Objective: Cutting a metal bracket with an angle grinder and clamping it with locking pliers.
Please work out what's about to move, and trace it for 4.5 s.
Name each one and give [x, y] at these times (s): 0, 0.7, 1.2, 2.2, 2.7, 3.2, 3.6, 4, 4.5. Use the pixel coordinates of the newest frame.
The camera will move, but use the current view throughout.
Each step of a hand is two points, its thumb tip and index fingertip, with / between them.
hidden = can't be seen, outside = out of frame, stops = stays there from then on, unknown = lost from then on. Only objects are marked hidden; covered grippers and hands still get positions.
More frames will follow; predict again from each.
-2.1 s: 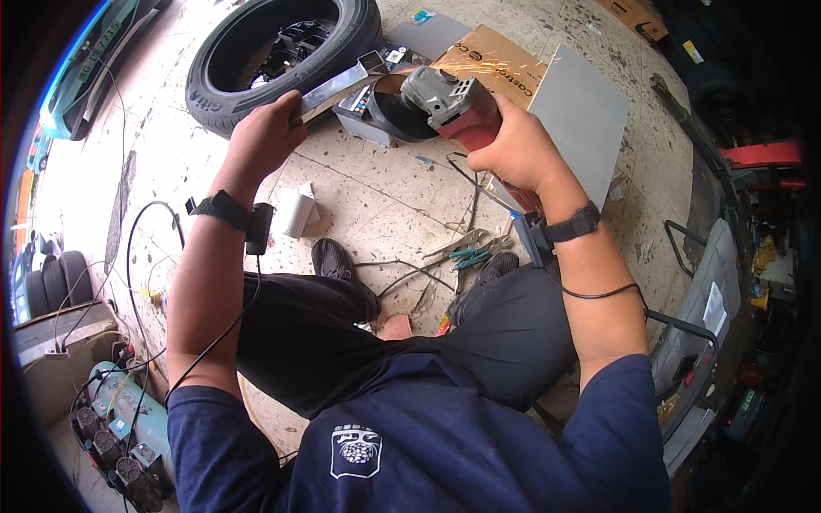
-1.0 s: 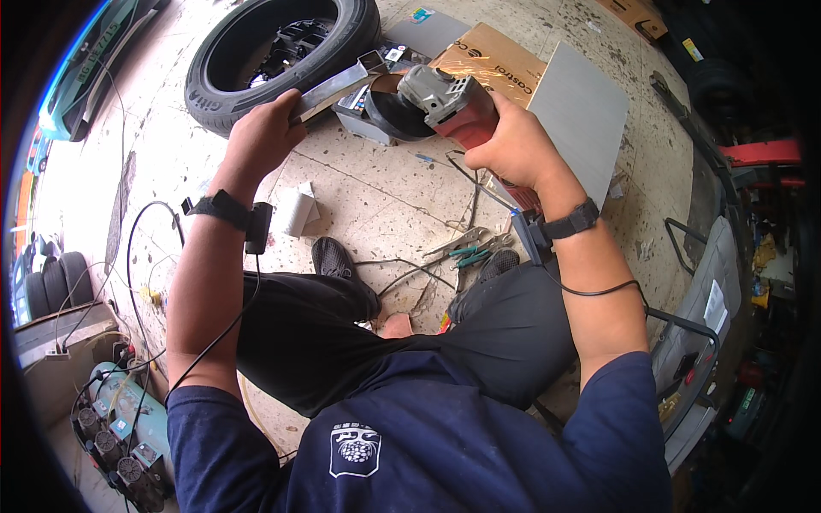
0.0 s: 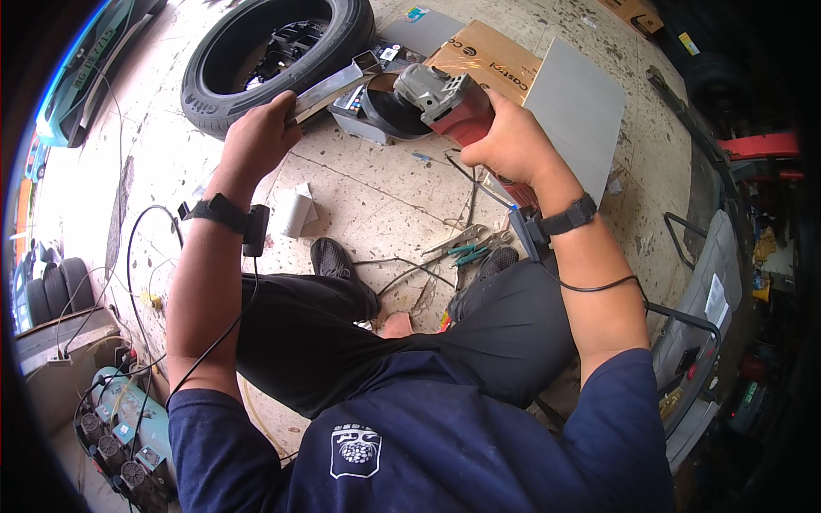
red angle grinder: [460, 113] [514, 118] [519, 122] [463, 126] [462, 126] [463, 125] [465, 126] stops
long silver metal bracket: [323, 90] [310, 102] [322, 106] [330, 100] [329, 99] [326, 98] stops
left hand: [291, 130]/[290, 105] [292, 154]/[303, 137] [300, 151]/[308, 137] [301, 131]/[297, 119] [301, 132]/[299, 115] [297, 133]/[296, 111] [295, 132]/[292, 113] [293, 134]/[288, 119] [292, 135]/[285, 119]
right hand: [466, 153]/[476, 107] [510, 158]/[509, 108] [516, 162]/[512, 113] [466, 165]/[463, 115] [464, 163]/[463, 114] [465, 163]/[465, 113] [470, 163]/[467, 112] stops

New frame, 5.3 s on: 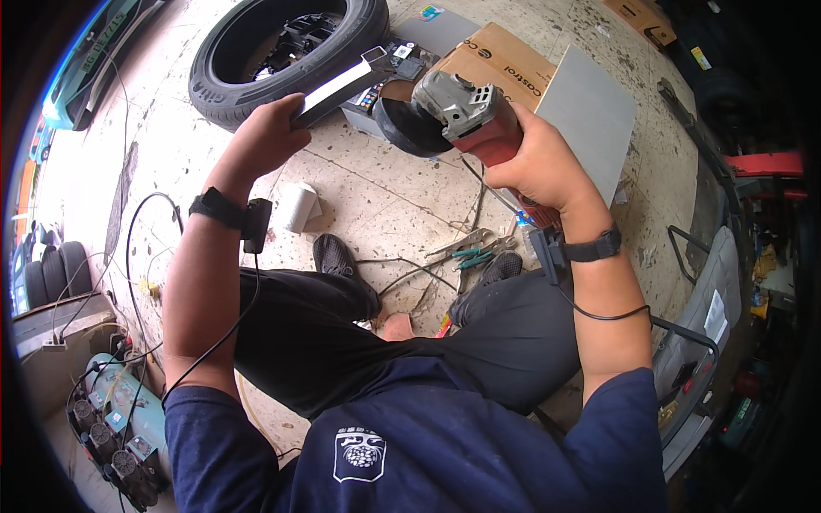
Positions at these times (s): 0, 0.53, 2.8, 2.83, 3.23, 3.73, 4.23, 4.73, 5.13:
red angle grinder: [486, 131] [480, 128] [508, 125] [507, 124] [500, 127] [460, 122] [428, 112] [429, 105] [432, 103]
long silver metal bracket: [330, 94] [336, 94] [327, 90] [327, 88] [338, 87] [341, 80] [331, 85] stops
left hand: [304, 131]/[300, 112] [307, 127]/[299, 113] [316, 111]/[301, 117] [316, 109]/[302, 117] [333, 114]/[315, 119] [336, 114]/[321, 110] [339, 105]/[319, 104] stops
right hand: [490, 170]/[487, 119] [484, 166]/[480, 112] [505, 163]/[508, 109] [506, 163]/[508, 109] [500, 165]/[500, 116] [450, 161]/[457, 121] [414, 147]/[426, 112] [414, 140]/[426, 107] [415, 141]/[428, 109]

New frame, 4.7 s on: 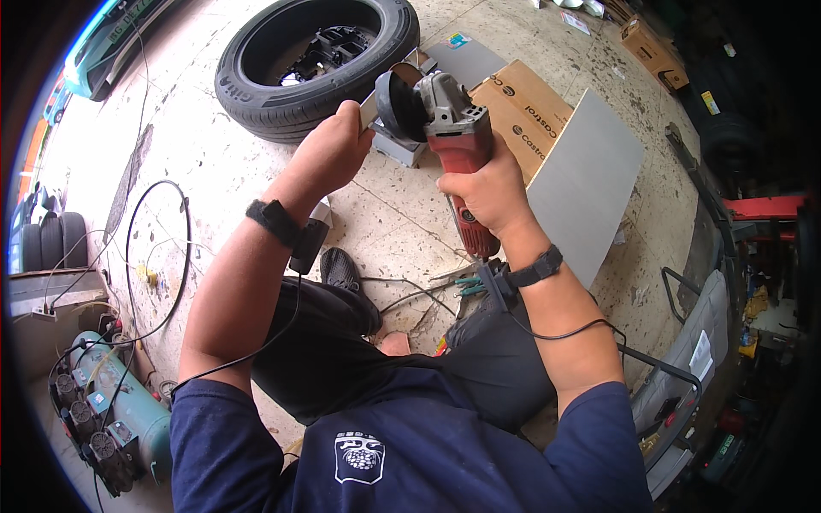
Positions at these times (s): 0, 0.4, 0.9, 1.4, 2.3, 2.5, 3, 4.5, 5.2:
long silver metal bracket: [368, 108] [367, 106] [373, 120] [368, 107] [370, 115] [368, 115] [373, 118] [370, 117] [373, 129]

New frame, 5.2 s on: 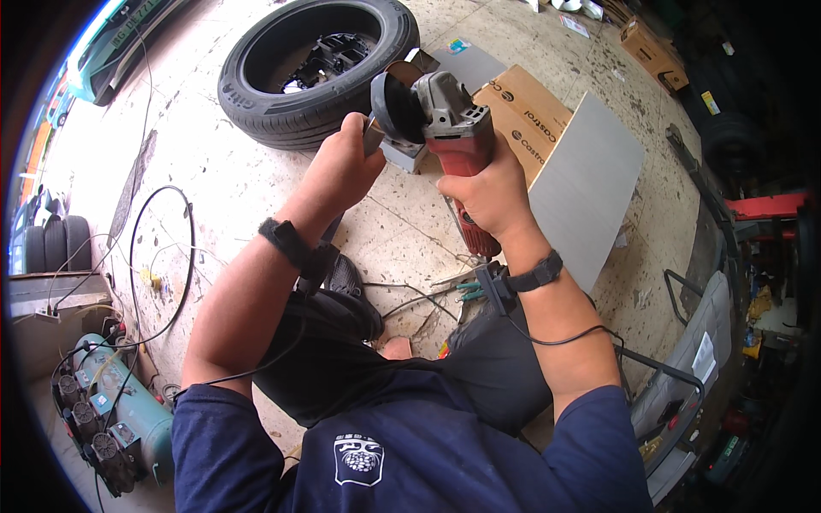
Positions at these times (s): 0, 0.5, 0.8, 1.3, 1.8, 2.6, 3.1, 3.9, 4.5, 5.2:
long silver metal bracket: [372, 135] [380, 147] [384, 145] [386, 146] [386, 148] [386, 149] [381, 142] [389, 149] [387, 150] [383, 142]
left hand: [378, 149]/[363, 133] [397, 158]/[376, 143] [399, 155]/[380, 136] [399, 158]/[380, 142] [397, 162]/[379, 146] [395, 162]/[380, 145] [392, 158]/[374, 146] [396, 162]/[378, 151] [395, 161]/[385, 144] [392, 157]/[377, 147]
right hand: [443, 175]/[460, 140] [451, 177]/[473, 140] stops

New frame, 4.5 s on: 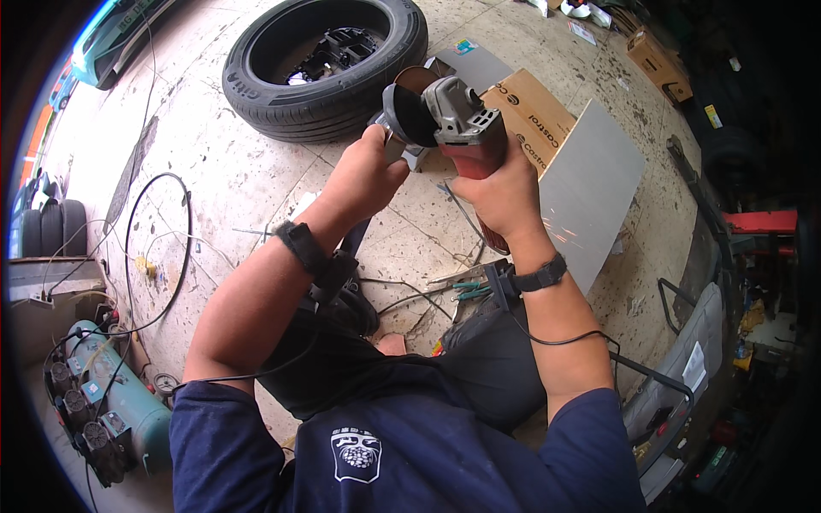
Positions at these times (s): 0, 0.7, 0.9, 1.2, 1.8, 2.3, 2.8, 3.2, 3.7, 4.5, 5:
red angle grinder: [472, 147] [474, 149] [473, 149] [472, 147] [472, 147] [473, 146] [473, 145] [521, 141] [509, 145] stops
long silver metal bracket: [393, 147] [389, 140] [388, 140] [390, 141] [391, 144] [391, 144] [393, 144] [402, 115] [414, 118] stops
right hand: [456, 172]/[480, 138] [463, 177]/[485, 141] [460, 175]/[483, 139] [459, 175]/[482, 138] [456, 172]/[481, 141] [458, 173]/[481, 140] [458, 175]/[479, 139] [502, 163]/[493, 136] [499, 167]/[482, 141] [496, 160]/[485, 137] [496, 160]/[483, 140]

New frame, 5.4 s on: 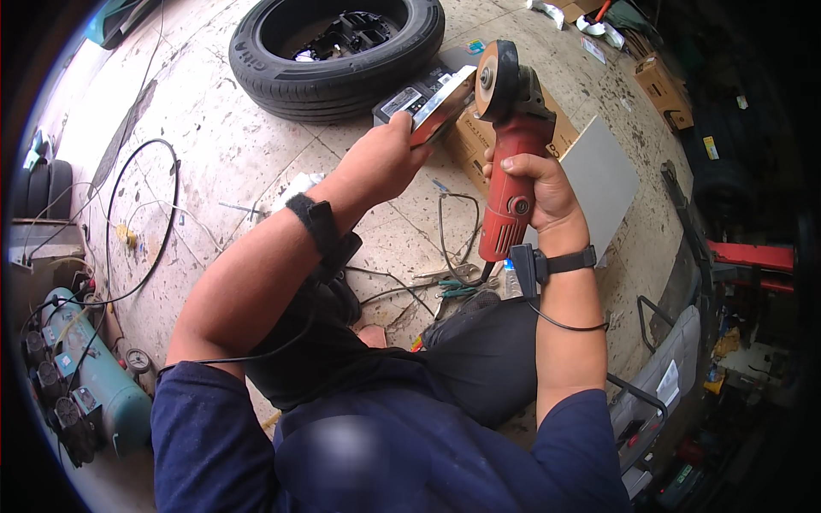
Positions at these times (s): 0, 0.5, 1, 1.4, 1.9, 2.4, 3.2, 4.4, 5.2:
right hand: [508, 162]/[497, 140] [503, 160]/[495, 138] [497, 159]/[490, 138] [494, 158]/[488, 139] [492, 158]/[487, 140] [488, 157]/[487, 137] [491, 153]/[487, 137] [498, 151]/[493, 136] [510, 161]/[503, 141]

